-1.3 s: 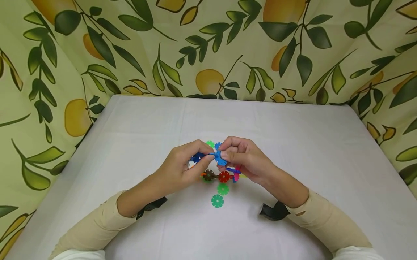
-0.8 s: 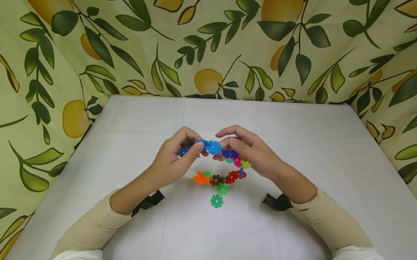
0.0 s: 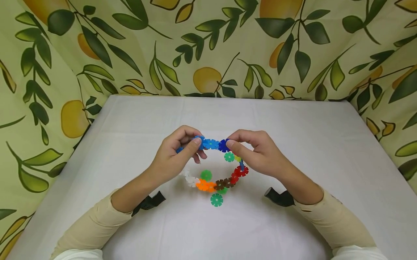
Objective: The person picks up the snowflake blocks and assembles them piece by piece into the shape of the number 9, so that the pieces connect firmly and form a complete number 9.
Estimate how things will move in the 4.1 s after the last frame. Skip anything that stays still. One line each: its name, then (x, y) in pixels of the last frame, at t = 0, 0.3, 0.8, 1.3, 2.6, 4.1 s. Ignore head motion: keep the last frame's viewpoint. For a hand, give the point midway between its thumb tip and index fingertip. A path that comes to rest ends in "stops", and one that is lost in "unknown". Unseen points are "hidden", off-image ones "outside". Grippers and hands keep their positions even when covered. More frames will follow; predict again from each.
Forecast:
multicolored snowflake block assembly: (214, 166) (214, 167) (216, 171) (214, 164) (220, 177) (203, 138)
left hand: (202, 141) (202, 143) (204, 144) (210, 149) (216, 155) (183, 114)

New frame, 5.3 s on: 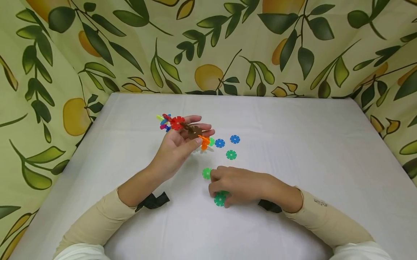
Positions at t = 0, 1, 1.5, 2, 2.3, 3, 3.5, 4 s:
multicolored snowflake block assembly: (184, 131) (182, 137) (185, 139) (172, 147) (171, 150) (173, 152) (190, 146) (190, 144)
teal green snowflake block: (221, 199) (224, 157) (213, 158) (211, 165) (211, 163) (210, 169) (206, 157) (203, 153)
green snowflake block: (243, 192) (243, 192) (243, 192) (243, 192) (243, 192) hidden hidden (239, 184)
left hand: (202, 129) (205, 146) (208, 141) (210, 154) (208, 155) (216, 167) (210, 143) (211, 141)
right hand: (222, 205) (227, 170) (222, 169) (218, 175) (217, 174) (212, 184) (231, 192) (242, 186)

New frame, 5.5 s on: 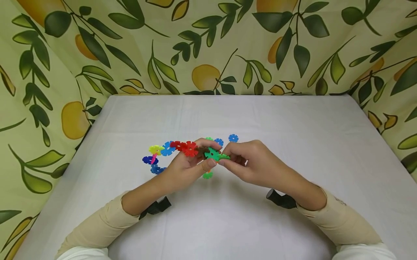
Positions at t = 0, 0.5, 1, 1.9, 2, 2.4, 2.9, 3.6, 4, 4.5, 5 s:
multicolored snowflake block assembly: (181, 155) (183, 158) (173, 144) (173, 144) (172, 144) (172, 143) (172, 146) (171, 150) (173, 143) (182, 144) (178, 143)
teal green snowflake block: (212, 154) (214, 157) (194, 138) (194, 141) (194, 141) (195, 142) (197, 145) (200, 148) (191, 139) (193, 146) (192, 143)
green snowflake block: (223, 157) (221, 159) (205, 139) (205, 141) (205, 141) (206, 143) (209, 144) (210, 149) (203, 140) (203, 149) (202, 145)
light green snowflake block: (207, 175) (207, 175) (207, 175) (217, 178) (221, 179) (220, 177) (223, 148) (219, 153) (214, 143) (214, 155) (214, 150)
teal green snowflake block: (229, 153) (229, 153) (229, 153) (229, 153) (229, 153) (229, 153) (229, 153) (229, 153) (229, 153) (237, 158) (228, 148)
left hand: (221, 156) (223, 157) (205, 138) (205, 140) (205, 140) (206, 142) (207, 145) (209, 149) (202, 139) (204, 141) (202, 138)
right hand: (225, 167) (224, 166) (220, 160) (221, 183) (225, 183) (223, 177) (227, 148) (223, 153) (225, 144) (237, 165) (230, 153)

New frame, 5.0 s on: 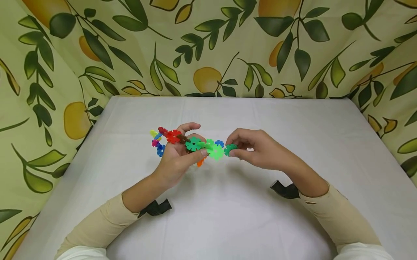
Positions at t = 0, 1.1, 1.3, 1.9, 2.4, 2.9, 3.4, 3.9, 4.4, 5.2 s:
multicolored snowflake block assembly: (180, 144) (177, 145) (177, 145) (175, 146) (169, 138) (171, 138) (168, 137) (170, 138) stops
teal green snowflake block: (194, 144) (194, 145) (194, 145) (194, 145) (186, 135) (186, 136) (182, 133) (184, 136) (184, 136) (185, 139)
green snowflake block: (204, 146) (204, 145) (205, 145) (205, 145) (196, 136) (197, 137) (193, 133) (195, 136) stops
light green snowflake block: (216, 152) (216, 147) (216, 148) (216, 149) (207, 141) (208, 141) (204, 137) (207, 140) stops
teal green snowflake block: (230, 149) (229, 149) (229, 151) (227, 150) (218, 143) (220, 142) (217, 137) (219, 143) stops
blue snowflake block: (234, 140) (234, 140) (234, 140) (234, 140) (234, 140) (233, 148) (232, 138) (233, 145) stops
left hand: (204, 139) (203, 139) (204, 141) (203, 140) (193, 129) (194, 128) (189, 126) (191, 128) (192, 129) (193, 131)
right hand: (231, 154) (232, 157) (234, 160) (229, 159) (236, 142) (235, 150) (236, 137) (234, 143) stops

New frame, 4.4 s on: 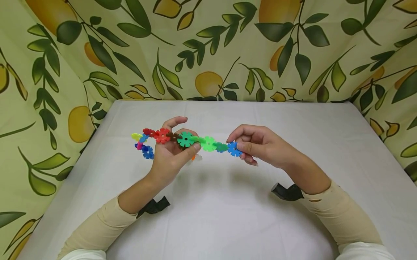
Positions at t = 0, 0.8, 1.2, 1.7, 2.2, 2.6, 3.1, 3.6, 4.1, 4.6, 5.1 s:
teal green snowflake block: (186, 139) (187, 142) (187, 144) (180, 133) (182, 128) (183, 129) (184, 131) (182, 131) (182, 131) (184, 134) (175, 128)
green snowflake block: (197, 140) (198, 142) (199, 144) (190, 132) (191, 126) (192, 127) (193, 129) (191, 129) (191, 130) (193, 132) (186, 126)
light green snowflake block: (208, 144) (210, 145) (210, 146) (202, 135) (200, 128) (202, 130) (204, 132) (202, 132) (202, 133) (204, 135) (197, 129)
teal green snowflake block: (220, 147) (222, 147) (223, 147) (213, 136) (211, 129) (213, 131) (215, 134) (213, 133) (213, 134) (215, 137) (209, 129)
blue snowflake block: (234, 149) (234, 150) (234, 150) (224, 141) (222, 131) (224, 133) (226, 138) (226, 136) (226, 137) (228, 139) (222, 131)
blue snowflake block: (220, 150) (220, 150) (220, 150) (220, 150) (219, 147) (221, 150) (242, 163) (247, 137) (240, 138) (240, 139) (233, 133)
left hand: (194, 133) (195, 135) (195, 138) (187, 127) (188, 124) (189, 125) (191, 127) (188, 126) (188, 127) (191, 130) (183, 124)
right hand: (236, 146) (235, 146) (234, 147) (229, 137) (215, 155) (216, 154) (238, 162) (247, 142) (239, 144) (236, 146) (229, 140)

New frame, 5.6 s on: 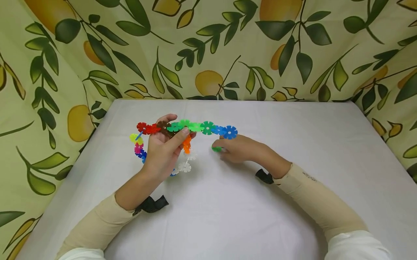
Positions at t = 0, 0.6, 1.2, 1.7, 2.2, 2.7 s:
teal green snowflake block: (175, 127) (176, 128) (166, 124) (166, 125) (168, 127) hidden
green snowflake block: (185, 126) (187, 126) (177, 123) (177, 124) (180, 125) hidden
light green snowflake block: (217, 149) (222, 153) (243, 131) (241, 137) (242, 138) hidden
left hand: (182, 123) (183, 124) (174, 119) stops
right hand: (219, 154) (224, 157) (242, 134) stops

